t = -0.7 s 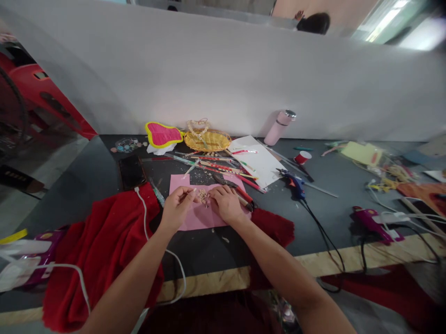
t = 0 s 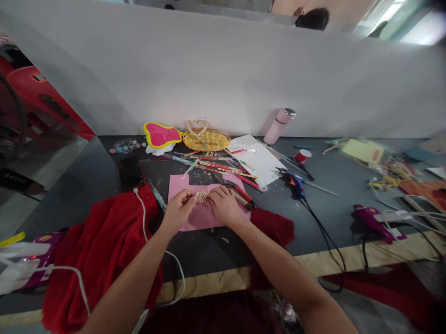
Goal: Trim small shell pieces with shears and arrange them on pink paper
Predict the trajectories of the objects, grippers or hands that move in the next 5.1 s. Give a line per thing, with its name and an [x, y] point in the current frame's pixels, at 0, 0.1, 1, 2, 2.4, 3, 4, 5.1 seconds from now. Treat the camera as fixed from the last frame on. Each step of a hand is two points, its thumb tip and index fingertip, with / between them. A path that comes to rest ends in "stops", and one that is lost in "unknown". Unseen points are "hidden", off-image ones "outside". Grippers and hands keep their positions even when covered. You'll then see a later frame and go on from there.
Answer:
small pale shell piece: [197, 194] [198, 196] [208, 203] stops
left hand: [198, 196]/[199, 197] [201, 199]/[201, 199] [208, 204]/[210, 207] stops

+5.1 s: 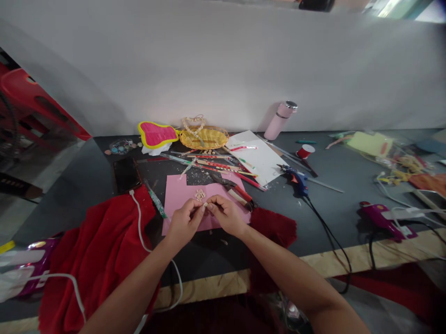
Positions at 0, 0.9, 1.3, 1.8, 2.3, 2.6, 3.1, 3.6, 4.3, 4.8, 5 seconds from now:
red-handled pruning shears: [233, 188] [233, 188] [233, 188] [233, 188] [233, 188] [233, 188] [235, 187] [250, 173] [216, 196] stops
small pale shell piece: [206, 204] [205, 204] [205, 204] [206, 204] [195, 199] [195, 200] [197, 198] [195, 195] [188, 193] [192, 199] [192, 199]
left hand: [204, 208]/[204, 209] [204, 209]/[204, 209] [204, 208]/[204, 209] [204, 208]/[204, 209] [196, 200]/[197, 202] [197, 203]/[198, 203] [198, 203]/[198, 203] [194, 198]/[196, 200] [188, 196]/[191, 197] [193, 198]/[196, 202] [193, 199]/[196, 202]
right hand: [207, 204]/[207, 206] [207, 205]/[206, 207] [207, 204]/[206, 207] [207, 205]/[206, 207] [211, 202]/[208, 203] [223, 193]/[221, 191] [234, 189]/[234, 189] [243, 185]/[240, 179] [224, 204]/[215, 198] stops

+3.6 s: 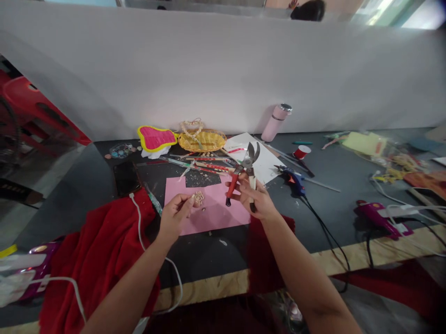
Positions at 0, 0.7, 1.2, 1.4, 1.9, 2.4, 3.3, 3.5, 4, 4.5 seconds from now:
red-handled pruning shears: [244, 173] [213, 197] [212, 198] [213, 198] [212, 202] stops
right hand: [240, 186]/[237, 180] [222, 205]/[214, 200] [219, 205]/[213, 201] [220, 204]/[214, 199] [218, 206]/[210, 194] [220, 204]/[212, 189] [219, 204]/[211, 191] [220, 204]/[212, 190] [217, 203]/[212, 194] [220, 206]/[211, 191]

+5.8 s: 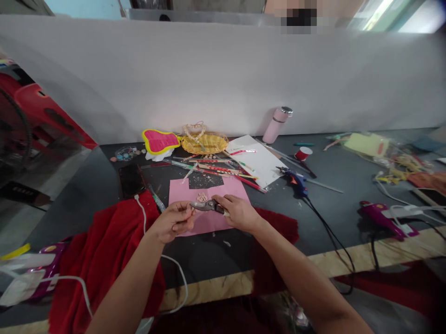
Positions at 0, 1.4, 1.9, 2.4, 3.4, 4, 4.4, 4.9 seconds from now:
small pale shell piece: [192, 208] [195, 199] [195, 204] stops
left hand: [194, 210]/[192, 215] [196, 201]/[195, 203] [197, 203]/[193, 210] [195, 202]/[194, 206] [195, 201]/[193, 208] [196, 205]/[194, 212] [193, 204]/[192, 212] [198, 204]/[194, 209]

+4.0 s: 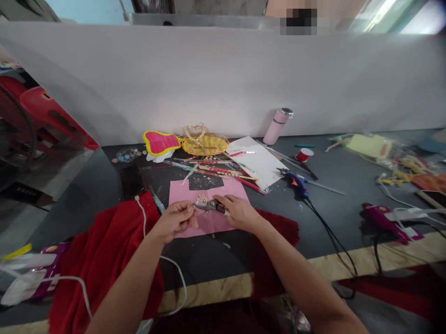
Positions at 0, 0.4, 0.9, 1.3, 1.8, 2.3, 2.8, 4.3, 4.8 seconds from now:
red-handled pruning shears: [220, 207] [218, 206] [220, 204] [219, 205] [213, 215] [238, 191] [238, 189] [237, 193] [237, 193]
small pale shell piece: [193, 206] [191, 204] [194, 205] [193, 205] [186, 199] [191, 196] [185, 194] [183, 194] [195, 198]
left hand: [196, 206]/[194, 214] [193, 205]/[192, 213] [197, 206]/[193, 211] [196, 207]/[192, 213] [189, 202]/[185, 207] [193, 201]/[189, 205] [188, 197]/[186, 201] [186, 196]/[185, 197] [197, 203]/[197, 201]
right hand: [224, 210]/[214, 196] [222, 212]/[214, 199] [225, 210]/[215, 194] [222, 210]/[214, 197] [217, 218]/[210, 205] [232, 198]/[234, 183] [239, 180]/[233, 175] [206, 206]/[205, 206] [208, 205]/[207, 204]

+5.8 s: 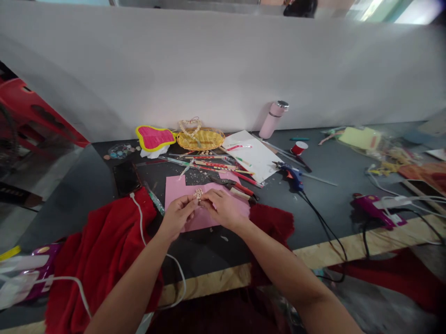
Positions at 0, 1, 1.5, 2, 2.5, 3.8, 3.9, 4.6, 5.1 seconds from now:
red-handled pruning shears: [233, 186] [233, 186] [233, 186] [233, 186] [233, 186] [233, 186] [233, 186] [237, 188] [245, 169]
right hand: [202, 202]/[200, 201] [205, 201]/[201, 202] [204, 202]/[199, 201] [205, 201]/[200, 202] [205, 200]/[200, 202] [209, 197]/[204, 195] [211, 194]/[205, 191] [239, 194]/[239, 190] [238, 184]/[237, 176]

